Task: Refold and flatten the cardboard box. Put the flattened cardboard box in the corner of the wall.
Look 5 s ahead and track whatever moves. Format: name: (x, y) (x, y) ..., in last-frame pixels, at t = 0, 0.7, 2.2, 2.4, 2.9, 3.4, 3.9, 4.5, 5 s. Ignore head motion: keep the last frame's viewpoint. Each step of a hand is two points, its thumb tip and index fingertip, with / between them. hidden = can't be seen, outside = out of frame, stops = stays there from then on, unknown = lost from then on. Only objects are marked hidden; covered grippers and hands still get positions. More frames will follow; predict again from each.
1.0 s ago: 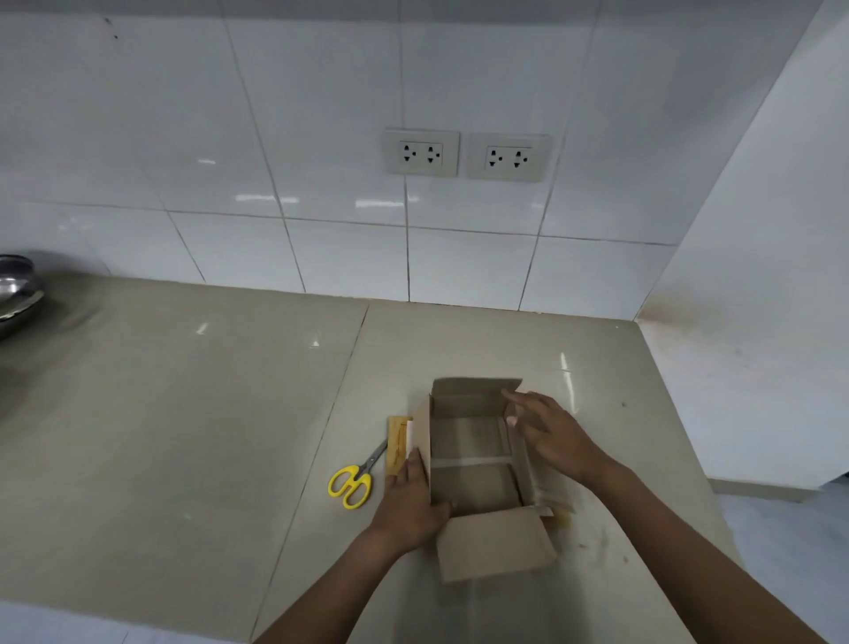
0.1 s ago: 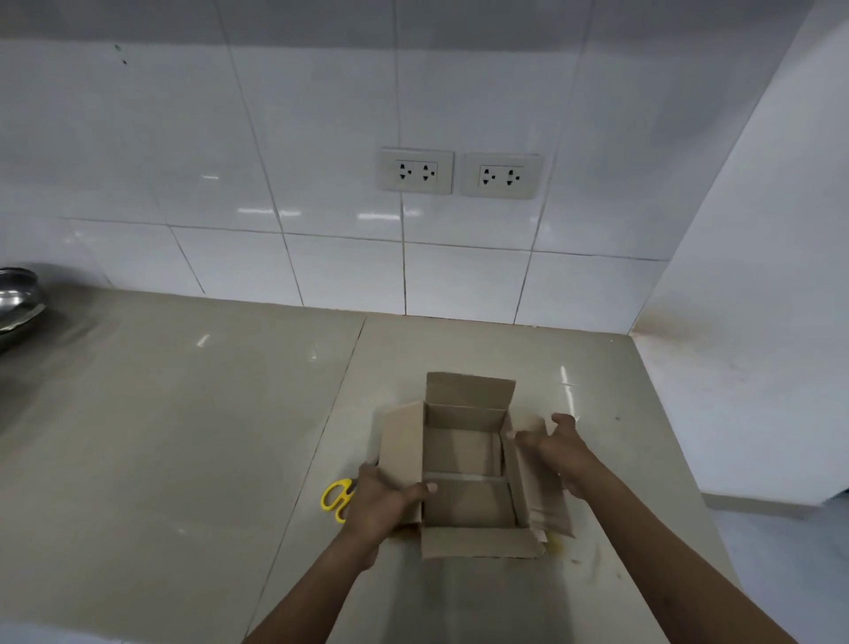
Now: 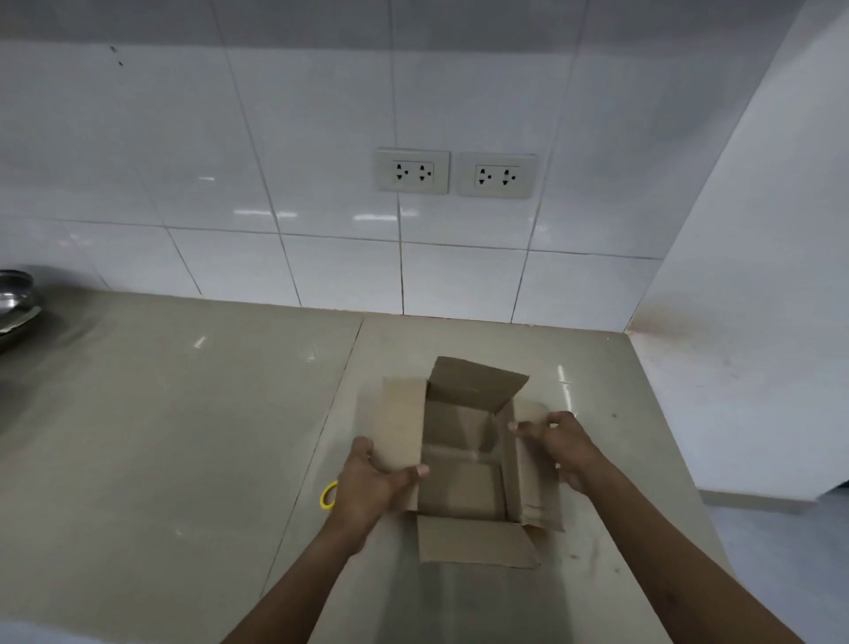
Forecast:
brown cardboard box: (467, 461) (448, 431) (419, 469) (420, 470) (413, 467) (423, 467) (518, 524) outside outside
left hand: (423, 469)/(387, 457) (434, 454)/(442, 433) (418, 485)/(390, 424) (418, 483)/(390, 426) (341, 436)/(305, 436) (358, 428)/(317, 396) (428, 489)/(431, 453) outside/(632, 633) outside
right hand: (508, 424)/(538, 418) (567, 469)/(560, 464) (415, 470)/(422, 430) (415, 470)/(423, 429) (471, 441)/(517, 428) (488, 446)/(526, 428) (618, 508)/(626, 497) outside outside

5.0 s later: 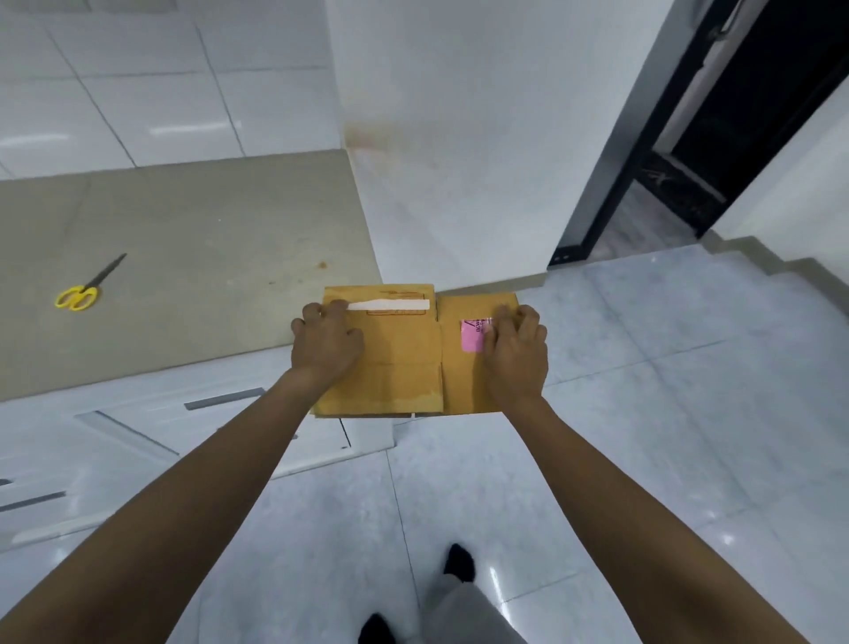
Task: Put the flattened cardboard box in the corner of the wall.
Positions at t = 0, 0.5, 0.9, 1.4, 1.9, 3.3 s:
brown cardboard box: (418, 351) (530, 316) (537, 284) (501, 267) (466, 304) (453, 319)
left hand: (350, 329)/(341, 304) (478, 302)/(461, 282) (512, 280)/(478, 256) (478, 270)/(455, 257) (453, 308)/(436, 296) (445, 322)/(435, 313)
right hand: (495, 328)/(504, 313) (593, 291)/(596, 282) (588, 267)/(588, 261) (535, 256)/(535, 247) (487, 300)/(488, 288) (460, 316)/(465, 306)

